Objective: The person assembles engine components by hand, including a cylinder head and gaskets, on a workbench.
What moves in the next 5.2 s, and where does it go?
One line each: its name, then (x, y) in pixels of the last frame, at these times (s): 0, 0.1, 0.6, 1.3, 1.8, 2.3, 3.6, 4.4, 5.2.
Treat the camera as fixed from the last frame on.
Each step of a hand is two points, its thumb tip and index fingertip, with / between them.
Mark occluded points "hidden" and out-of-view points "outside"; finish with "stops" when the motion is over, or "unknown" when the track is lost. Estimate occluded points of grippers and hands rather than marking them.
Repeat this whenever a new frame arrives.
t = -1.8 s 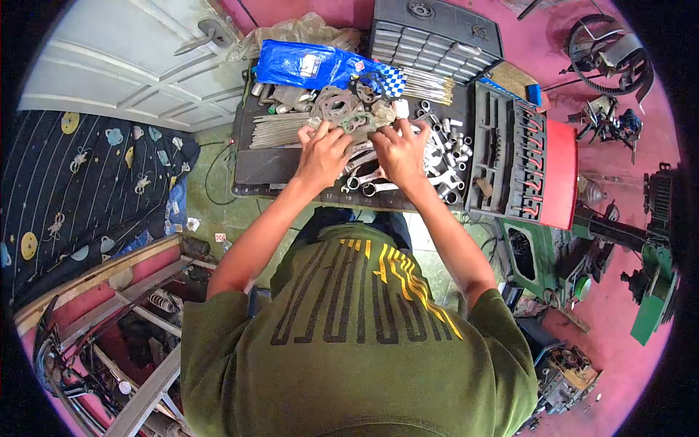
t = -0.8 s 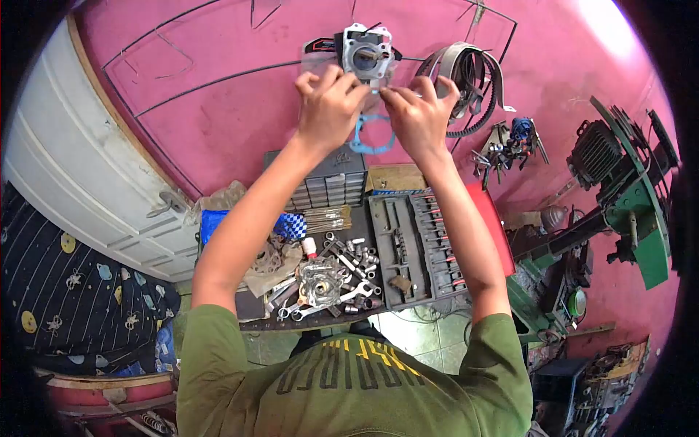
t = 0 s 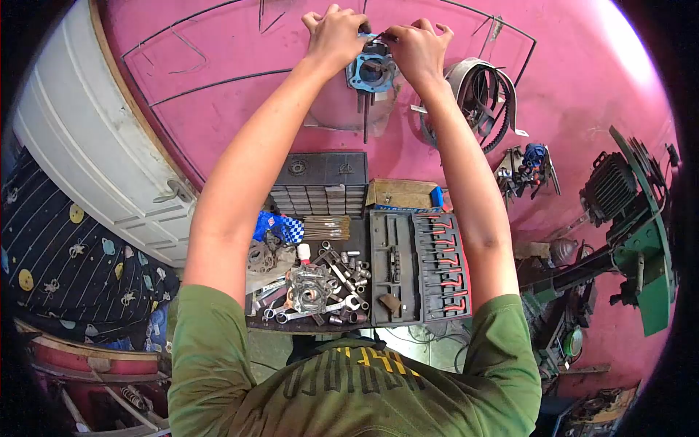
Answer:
dark gray cylinder gasket: (278, 231) (278, 231) (278, 231) (278, 231) (278, 231) (278, 231) (278, 231) (292, 230) (336, 163)
stack of silver metal gaskets: hidden hidden hidden hidden hidden (261, 258) (273, 273) stops
stack of gray and brown gaskets: (260, 257) (260, 257) (260, 257) (260, 257) (266, 251) (266, 255) (278, 277) hidden hidden
left hand: (364, 39)/(364, 31) (367, 41)/(366, 32) (364, 43)/(363, 35) (279, 130)/(280, 125) (255, 261)/(257, 256) (258, 276)/(259, 263) (269, 281)/(269, 276) (283, 224)/(287, 225) (323, 172)/(323, 162)
right hand: (392, 38)/(386, 34) (393, 40)/(386, 36) (395, 45)/(389, 39) (302, 137)/(287, 127) (269, 261)/(267, 257) (278, 266)/(271, 260) (277, 270)/(276, 256) (290, 240)/(302, 238) (348, 175)/(348, 165)

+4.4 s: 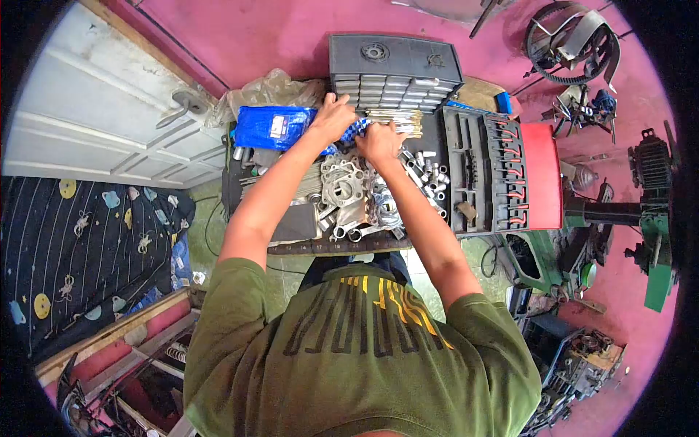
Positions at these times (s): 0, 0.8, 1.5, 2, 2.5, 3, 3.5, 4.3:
dark gray cylinder gasket: (356, 127) (471, 62) outside outside outside outside outside (599, 16)
left hand: (346, 120)/(350, 121) (457, 70)/(458, 57) unknown
right hand: (357, 140)/(370, 136) (485, 80)/(487, 69) unknown

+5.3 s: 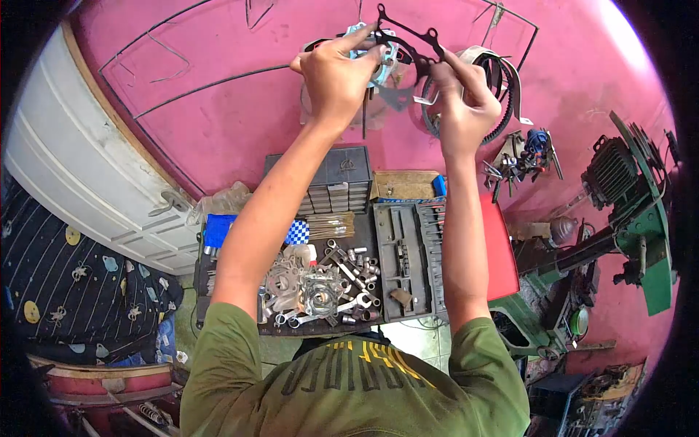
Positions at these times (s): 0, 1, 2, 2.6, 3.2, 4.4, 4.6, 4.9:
dark gray cylinder gasket: (404, 55) (391, 62) (378, 49) (371, 56) hidden hidden hidden hidden
left hand: (381, 50)/(370, 25) (363, 62)/(354, 50) (359, 48)/(358, 32) (349, 64)/(355, 52) (286, 218)/(288, 215) (271, 290)/(274, 269) (269, 290)/(273, 269) (274, 295)/(273, 267)
right hand: (432, 68)/(441, 49) (408, 80)/(406, 52) (403, 54)/(398, 35) (397, 60)/(392, 51) (295, 216)/(292, 210) (293, 293)/(284, 269) stops

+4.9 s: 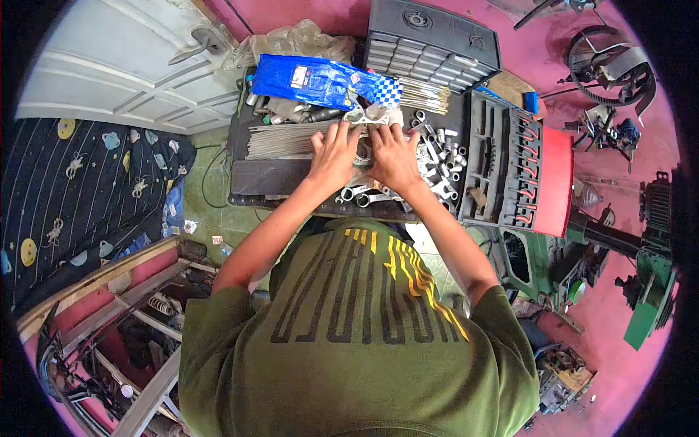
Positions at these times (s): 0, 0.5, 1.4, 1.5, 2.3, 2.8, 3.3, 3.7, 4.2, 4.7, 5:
stack of silver metal gaskets: (364, 140) (404, 113) hidden hidden hidden hidden hidden hidden hidden hidden hidden
left hand: (349, 165)/(358, 130) (383, 135)/(401, 96) unknown
right hand: (373, 169)/(372, 131) (416, 142)/(415, 101) unknown

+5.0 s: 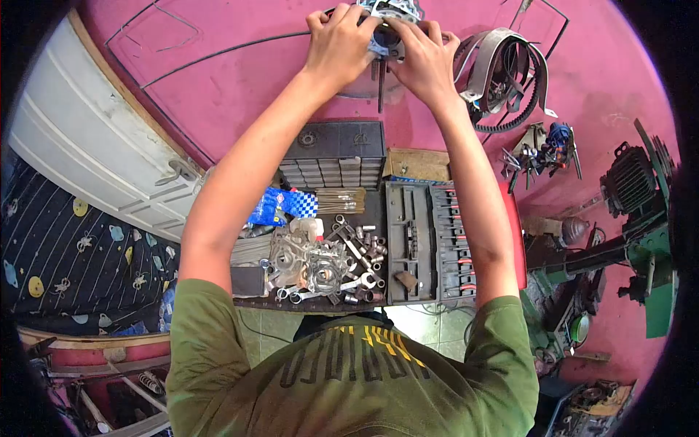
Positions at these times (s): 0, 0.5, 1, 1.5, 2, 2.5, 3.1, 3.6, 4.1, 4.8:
stack of silver metal gaskets: (386, 29) (383, 32) hidden hidden hidden hidden hidden hidden (389, 46) (389, 46)
stack of gray and brown gaskets: (288, 258) (288, 258) (288, 258) (286, 255) (288, 258) (287, 259) (288, 243) (307, 226) (355, 163) (399, 22)
left hand: (373, 45)/(380, 21) (368, 49)/(369, 28) (302, 157)/(303, 150) (277, 265)/(287, 240) (276, 265)/(286, 242) (277, 271)/(286, 241) (279, 263)/(284, 231) (299, 249)/(304, 216) (342, 193)/(353, 156) (381, 49)/(404, 2)
right hand: (394, 53)/(388, 22) (386, 54)/(378, 22) (316, 160)/(314, 149) (292, 268)/(296, 240) (292, 274)/(297, 244) (294, 273)/(296, 246) (299, 266)/(299, 234) (317, 252)/(316, 219) (371, 197)/(365, 156) (426, 53)/(422, 5)

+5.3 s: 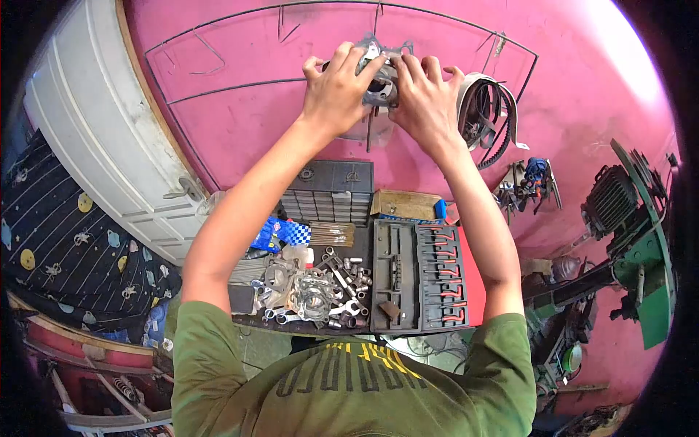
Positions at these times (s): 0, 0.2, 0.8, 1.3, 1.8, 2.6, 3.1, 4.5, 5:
stack of gray and brown gaskets: (382, 74) (385, 78) (387, 50) (383, 55) (381, 66) (379, 62) (379, 65) (378, 68) (378, 72)
left hand: (369, 100)/(384, 60) (368, 106)/(386, 63) (369, 74)/(391, 29) (368, 71)/(382, 33) (368, 83)/(382, 44) (370, 78)/(382, 38) (370, 75)/(382, 38) (366, 90)/(374, 59) (367, 88)/(373, 59)
right hand: (401, 102)/(399, 60) (404, 104)/(401, 62) (416, 79)/(408, 31) (408, 75)/(397, 33) (400, 89)/(390, 44) (399, 82)/(391, 37) (396, 82)/(393, 39) (383, 94)/(388, 68) (384, 94)/(386, 69)

